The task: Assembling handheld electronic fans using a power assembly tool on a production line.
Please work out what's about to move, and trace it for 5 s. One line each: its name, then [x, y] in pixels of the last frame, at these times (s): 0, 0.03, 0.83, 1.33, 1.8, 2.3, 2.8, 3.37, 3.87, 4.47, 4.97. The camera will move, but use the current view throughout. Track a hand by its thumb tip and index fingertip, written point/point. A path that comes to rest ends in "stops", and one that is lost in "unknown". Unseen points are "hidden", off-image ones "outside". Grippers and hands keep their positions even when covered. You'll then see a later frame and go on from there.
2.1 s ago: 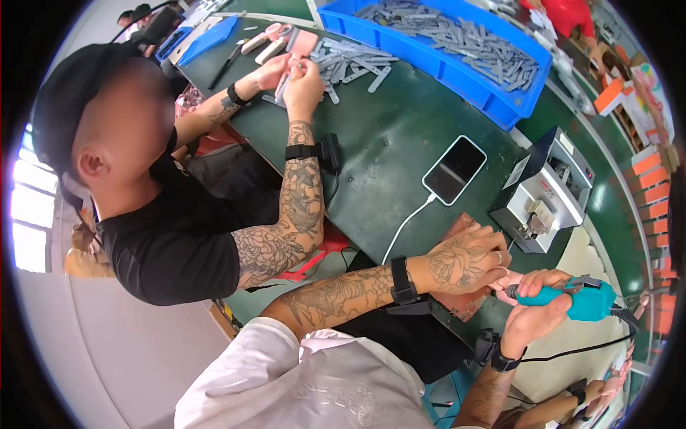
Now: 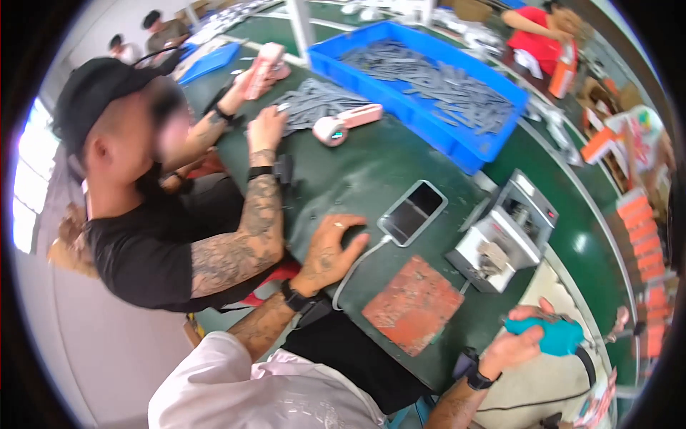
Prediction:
right hand: [545, 338]/[549, 304] [542, 335]/[547, 300] [518, 321]/[535, 300] [529, 333]/[535, 300] [528, 335]/[534, 300] [524, 334]/[534, 299] [527, 333]/[535, 300] [527, 334]/[536, 300] [529, 333]/[536, 300] [534, 340]/[540, 303] [528, 342]/[535, 305]

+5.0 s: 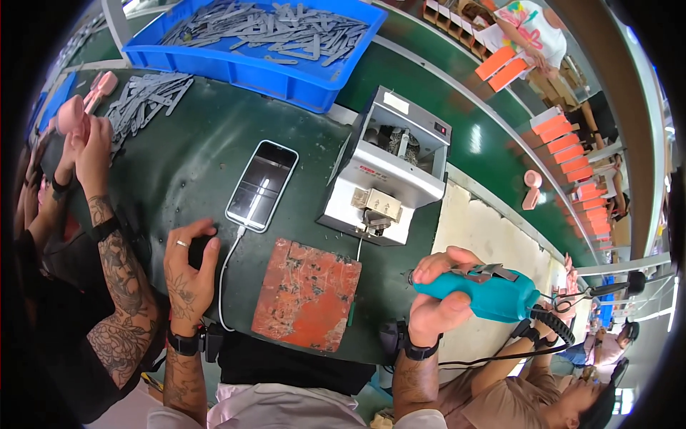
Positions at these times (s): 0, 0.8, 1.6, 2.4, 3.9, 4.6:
teal electric screwdriver: [482, 293] [481, 291] [480, 290] [472, 277] [480, 284] [474, 281]
right hand: [463, 306]/[453, 246] [461, 303]/[451, 243] [460, 301]/[452, 243] [456, 285]/[445, 234] [463, 293]/[454, 240] [454, 288]/[447, 234]

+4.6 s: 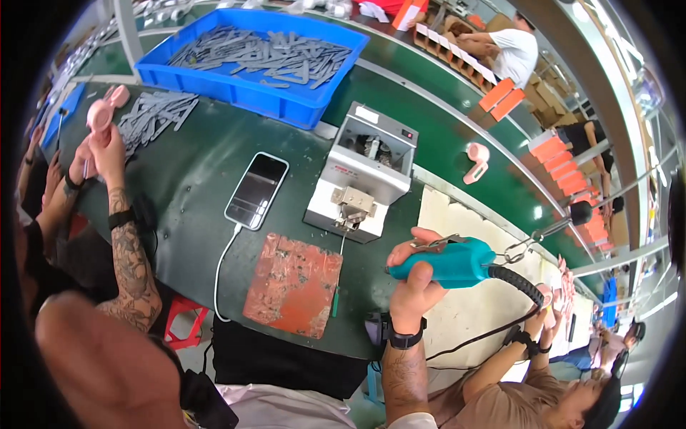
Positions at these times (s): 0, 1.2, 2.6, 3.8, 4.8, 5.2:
teal electric screwdriver: [447, 265] [452, 273] [477, 258] [479, 260] [495, 282] [467, 335]
pink handheld fan: [477, 162] [477, 162] [477, 162] [516, 139] [347, 288] [351, 293]
left hand: [134, 282]/[141, 220] [165, 207]/[164, 175] [252, 177]/[247, 153] [484, 154]/[482, 139] [332, 288]/[335, 269] [336, 314]/[342, 296]
right hand: [424, 267]/[421, 227] [429, 277]/[427, 236] [453, 248]/[463, 229] [463, 250]/[479, 245] [486, 269]/[484, 250] [467, 348]/[451, 285]

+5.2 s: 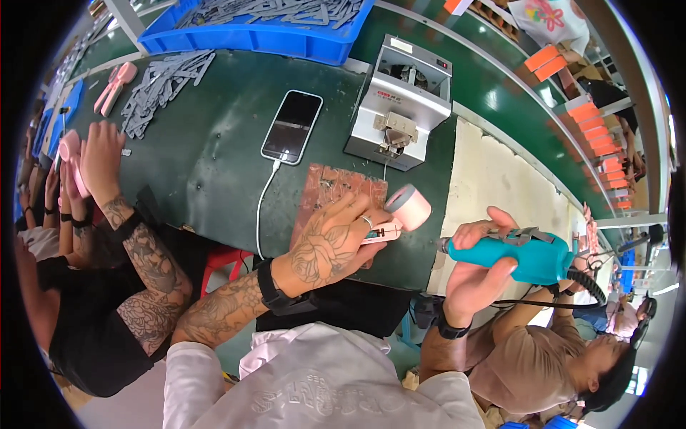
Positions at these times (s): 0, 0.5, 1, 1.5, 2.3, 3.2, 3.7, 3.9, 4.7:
teal electric screwdriver: [512, 255] [505, 240] [486, 164] [464, 96] [463, 162] [457, 166] [525, 250] [513, 237] [461, 151]
pink handheld fan: [394, 218] [387, 229] [384, 223] [379, 217] [384, 214] [384, 216] [397, 225] [397, 230] [350, 239]
left hand: [379, 243]/[385, 223] [377, 242]/[376, 222] [374, 240]/[374, 219] [376, 233]/[373, 210] [376, 233]/[376, 202] [380, 232]/[376, 202] [373, 246]/[383, 221] [371, 252]/[380, 229] [352, 256]/[373, 242]
right hand: [516, 266]/[493, 206] [528, 263]/[481, 206] [515, 179]/[454, 156] [466, 84]/[429, 100] [478, 182]/[436, 171] [447, 169]/[416, 168] [544, 283]/[503, 217] [504, 243]/[496, 203] [394, 285]/[422, 250]

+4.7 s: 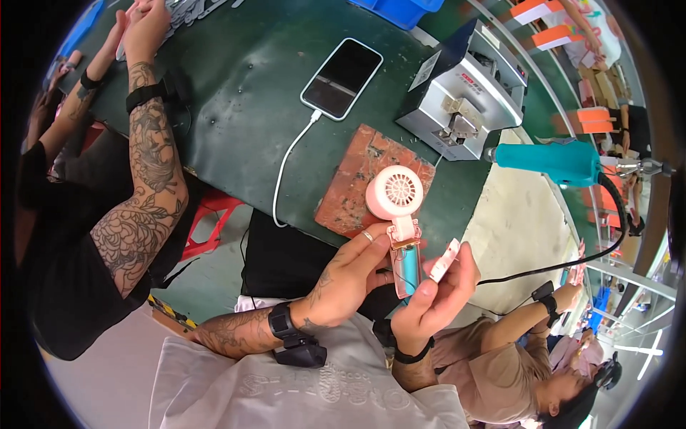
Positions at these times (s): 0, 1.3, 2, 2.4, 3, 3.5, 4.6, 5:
teal electric screwdriver: [547, 162] [547, 162] [547, 162] [547, 162] [545, 247] [527, 263] [516, 301] [521, 233]
pink handheld fan: [400, 223] [561, 261] stops
pink fan handle cover: [444, 261] hidden [512, 231] [512, 231] [512, 231] [512, 231] [504, 248] [505, 251]
left hand: [385, 237]/[408, 226] [387, 284]/[399, 275] [384, 235]/[393, 223] [391, 238]/[399, 224] [412, 224]/[413, 208] [497, 124]/[503, 118] [486, 250]/[491, 240] [454, 145]/[462, 136]
right hand: [426, 280]/[460, 249] [547, 254]/[556, 260] [555, 252]/[557, 245] [445, 265]/[496, 230] [544, 246]/[520, 185] [521, 291]/[491, 218] [510, 327]/[483, 265] [494, 231]/[503, 206]

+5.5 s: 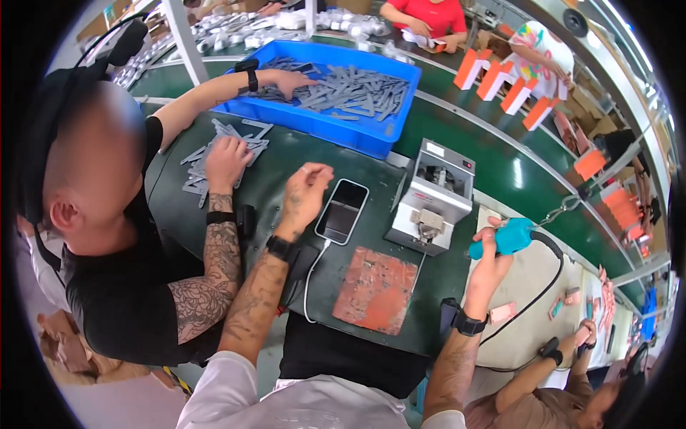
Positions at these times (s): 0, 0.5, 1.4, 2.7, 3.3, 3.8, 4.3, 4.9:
teal electric screwdriver: [504, 239] [499, 261] [493, 260] [495, 266] [491, 261] stops
left hand: [328, 171]/[330, 171] [335, 180]/[334, 181] [338, 183]/[336, 182] [339, 183]/[338, 183] [330, 185]/[337, 181] [337, 183]/[338, 182] stops
right hand: [490, 229]/[493, 221] [481, 248]/[489, 235] [473, 251]/[480, 234] [476, 255]/[482, 240] [472, 253]/[477, 236] [472, 254]/[477, 234] [470, 252]/[476, 233] [470, 255]/[465, 244]

